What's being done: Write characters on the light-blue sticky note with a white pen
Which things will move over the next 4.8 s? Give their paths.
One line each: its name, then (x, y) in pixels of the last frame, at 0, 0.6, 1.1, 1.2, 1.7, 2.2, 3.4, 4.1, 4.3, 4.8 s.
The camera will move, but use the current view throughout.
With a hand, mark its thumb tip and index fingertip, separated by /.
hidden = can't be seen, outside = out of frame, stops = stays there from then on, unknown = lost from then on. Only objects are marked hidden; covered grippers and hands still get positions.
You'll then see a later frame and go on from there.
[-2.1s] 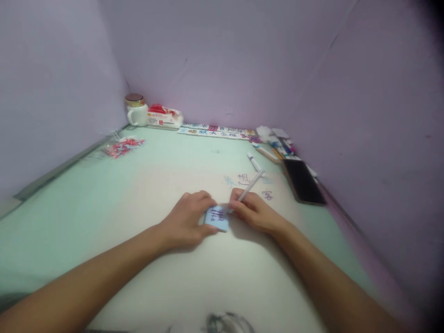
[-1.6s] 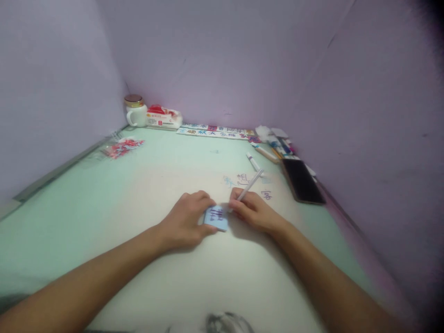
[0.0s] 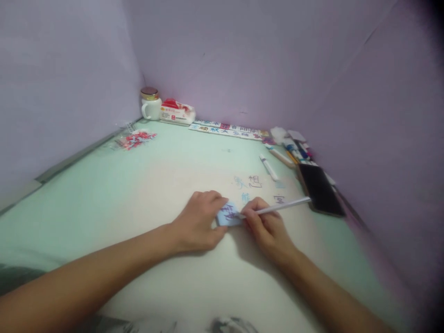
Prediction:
right hand: (247, 208)/(247, 222) (241, 211)/(242, 220) (241, 212)/(240, 221) (241, 211)/(241, 221) (241, 212)/(242, 222) (239, 214)/(243, 223) (241, 212)/(245, 223) stops

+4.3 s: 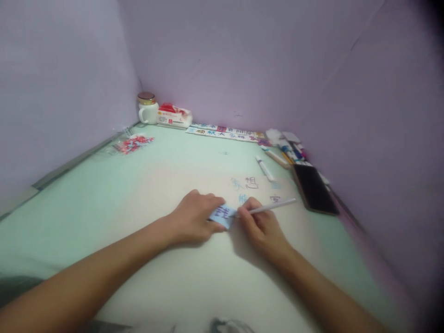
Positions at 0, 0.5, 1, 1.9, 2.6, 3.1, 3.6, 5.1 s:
left hand: (225, 225)/(225, 210) (225, 225)/(223, 209) (228, 226)/(218, 209) (220, 225)/(225, 207) (227, 231)/(226, 204) (221, 233)/(227, 212) (227, 234)/(223, 213) (223, 235)/(223, 217)

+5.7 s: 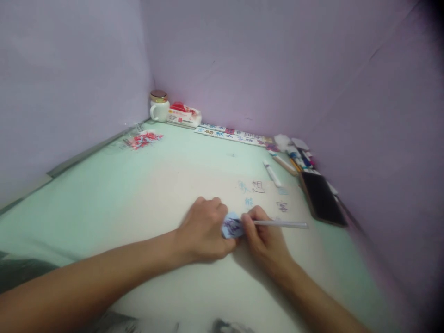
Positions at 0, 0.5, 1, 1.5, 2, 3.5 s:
slim white pen: (272, 223) (271, 223) (270, 226) (280, 223) (285, 205) (293, 208)
left hand: (234, 234)/(223, 226) (234, 233)/(224, 225) (234, 232)/(223, 227) (237, 233)/(225, 225) (237, 233)/(231, 201) (227, 233)/(234, 212)
right hand: (244, 216)/(249, 229) (244, 215)/(248, 229) (243, 216)/(248, 230) (252, 214)/(256, 231) (260, 198)/(262, 212) (270, 198)/(263, 210)

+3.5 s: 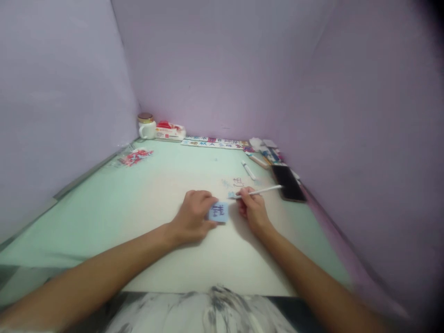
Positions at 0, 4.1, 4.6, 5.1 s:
slim white pen: (258, 191) (248, 183) (244, 186) (240, 189)
right hand: (241, 187)/(240, 198) (235, 177)/(236, 192) unknown

